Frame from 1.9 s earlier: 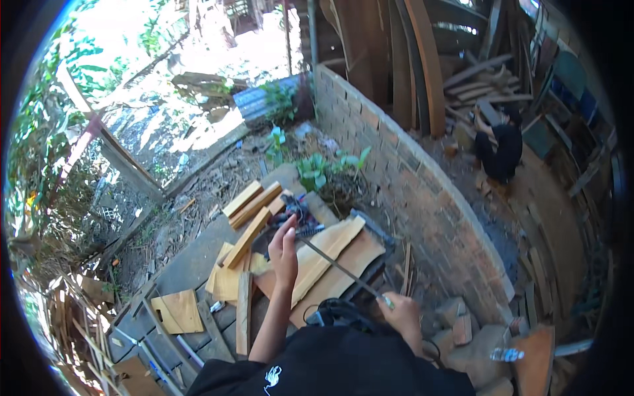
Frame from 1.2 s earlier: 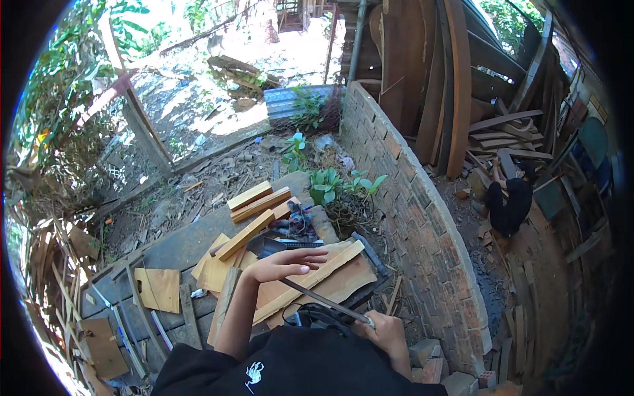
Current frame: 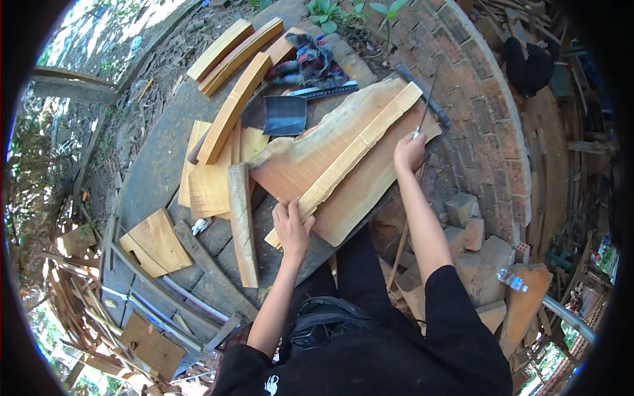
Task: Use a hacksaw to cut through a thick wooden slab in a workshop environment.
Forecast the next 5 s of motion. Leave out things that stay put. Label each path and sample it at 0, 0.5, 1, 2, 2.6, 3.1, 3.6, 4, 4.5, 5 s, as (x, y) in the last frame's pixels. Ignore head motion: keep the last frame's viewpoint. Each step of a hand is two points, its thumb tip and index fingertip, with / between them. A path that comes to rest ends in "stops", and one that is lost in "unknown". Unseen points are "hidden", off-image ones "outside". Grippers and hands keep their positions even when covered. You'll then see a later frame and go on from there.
hacksaw blade with wrapped handle: (427, 104) (407, 93) (405, 97) hidden (401, 106) (399, 103) (430, 176) (421, 178) (428, 166) (437, 151)
thick live-edge wooden slab: (342, 163) (342, 163) (342, 163) (342, 163) (342, 163) (352, 160) (362, 159) (379, 187) (385, 214) (372, 180)
long thin pale wood strip: (347, 158) (232, 94) (225, 81) (264, 71) stops
thick yellow wooden beam: (232, 106) (232, 106) (232, 106) (232, 84) (233, 84) (229, 97) stops
left hand: (310, 220)/(296, 200) (204, 167)/(190, 155) (188, 127)/(177, 117) (206, 123)/(194, 112) (206, 117)/(195, 105) (333, 138)/(312, 125) (354, 149)/(330, 137) (385, 189)/(379, 172) (413, 224)/(406, 197) (374, 187)/(373, 171)
right hand: (413, 136)/(417, 138) (401, 132)/(410, 130) (398, 131)/(408, 129) unknown

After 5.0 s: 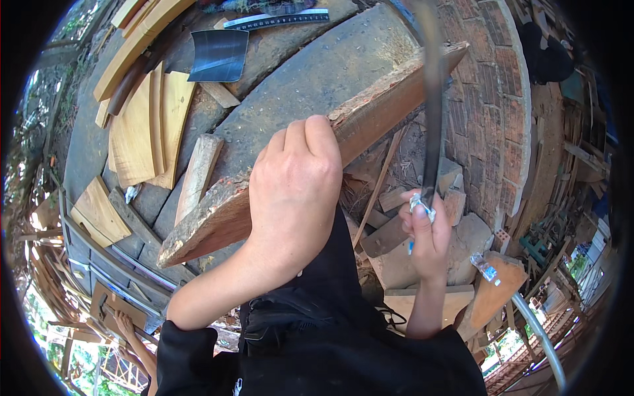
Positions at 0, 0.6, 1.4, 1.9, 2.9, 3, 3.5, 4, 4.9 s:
hacksaw blade with wrapped handle: (433, 114) (380, 104) (347, 82) (387, 139) (392, 158) (402, 189) (392, 135) (402, 166) (390, 94)
thick live-edge wooden slab: (322, 144) (315, 150) (316, 125) (329, 133) (344, 187) (339, 199) (343, 149) (362, 153) (363, 101)
left hand: (319, 159)/(318, 135) (322, 155)/(327, 126) (292, 127)/(289, 105) (313, 137)/(318, 114) (332, 198)/(342, 194) (337, 200)/(347, 195) (334, 142)/(335, 132) (323, 148)/(317, 137) (319, 96)/(312, 88)
right hand: (425, 203)/(413, 198) (409, 190)/(412, 200) (372, 143)/(380, 156) (402, 221)/(401, 229) (397, 247)/(393, 252) (400, 269)/(398, 272) (396, 218)/(394, 217) (418, 215)/(417, 213) (411, 159)/(407, 161)

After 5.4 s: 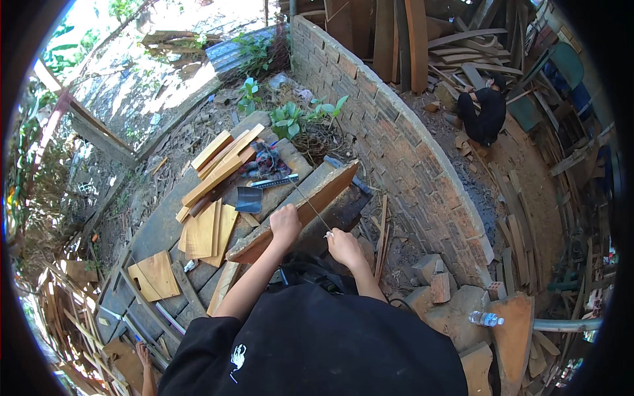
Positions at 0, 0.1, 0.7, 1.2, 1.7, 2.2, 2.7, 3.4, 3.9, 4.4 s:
hacksaw blade with wrapped handle: (311, 207) (312, 207) (314, 210) (317, 211) (313, 205) (316, 210) (339, 234) (345, 236) stops
thick live-edge wooden slab: (297, 213) (298, 213) (301, 216) (304, 222) (310, 231) (306, 227) (317, 244) stops
left hand: (292, 218)/(291, 216) (292, 219)/(291, 217) (296, 222)/(294, 218) (299, 219)/(301, 222) (309, 229)/(307, 230) (305, 227)/(305, 229) (322, 245)/(312, 242) (317, 241)/(314, 243) stops

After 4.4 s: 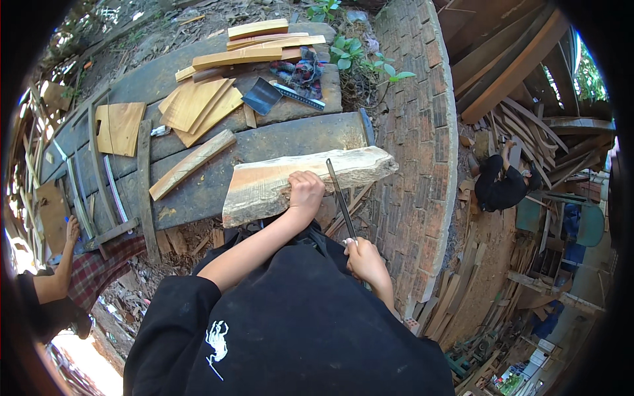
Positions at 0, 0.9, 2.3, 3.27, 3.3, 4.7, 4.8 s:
hacksaw blade with wrapped handle: (340, 199) (335, 169) (372, 148) stops
thick live-edge wooden slab: (305, 182) (306, 177) (307, 165) stops
left hand: (305, 182)/(302, 182) (304, 179)/(303, 180) (327, 170)/(323, 156) (327, 179)/(324, 165) (327, 179)/(324, 165) (325, 168)/(322, 166) (324, 166)/(321, 164)
right hand: (349, 236)/(348, 249) (343, 194)/(338, 205) (354, 155)/(350, 171) (354, 162)/(350, 175) stops

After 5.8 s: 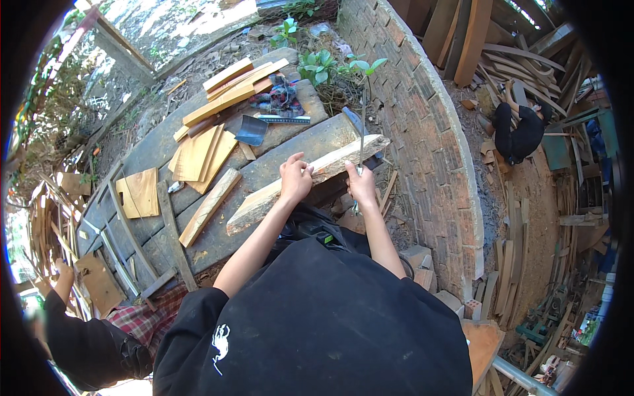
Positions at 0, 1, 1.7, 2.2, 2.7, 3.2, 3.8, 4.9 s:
hacksaw blade with wrapped handle: (363, 137) (361, 131) (356, 122) (327, 154) (325, 179) (330, 178) (333, 188) (333, 186)
thick live-edge wooden slab: (307, 180) (306, 177) (304, 172) (303, 178) (309, 192) (313, 193) (309, 187) (305, 183)
left hand: (313, 170)/(312, 170) (305, 156)/(305, 158) (322, 160)/(304, 150) (300, 189)/(295, 186) (309, 205)/(299, 196) (316, 206)/(307, 190) (312, 197)/(306, 187) (308, 189)/(306, 184)
right hand: (347, 162)/(348, 172) (347, 158)/(348, 170) (342, 152)/(344, 163) (344, 187)/(346, 196) (343, 213)/(350, 214) (344, 215)/(350, 217) (348, 224)/(354, 226) (353, 219)/(357, 226)

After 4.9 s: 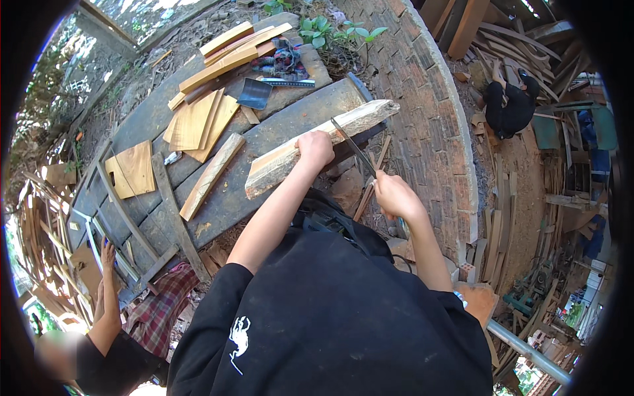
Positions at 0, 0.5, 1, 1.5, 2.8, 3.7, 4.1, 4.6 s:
hacksaw blade with wrapped handle: (356, 148) (361, 121) (339, 123) (341, 125) (301, 113) (306, 129) (311, 147) (311, 149)
thick live-edge wooden slab: (319, 146) (318, 136) (312, 124) (313, 119) (288, 148) (281, 139) (276, 137) (275, 139)
left hand: (323, 151)/(319, 147) (318, 141)/(313, 136) (312, 130)/(308, 128) (314, 122)/(314, 117) (287, 145)/(289, 147) (283, 135)/(283, 136) stops
right hand: (376, 181)/(379, 188) (370, 158)/(370, 165) (357, 167)/(356, 164) (350, 168)/(352, 169) (311, 155)/(316, 161) (313, 171)/(318, 176) (319, 187)/(323, 192) (321, 188)/(324, 194)

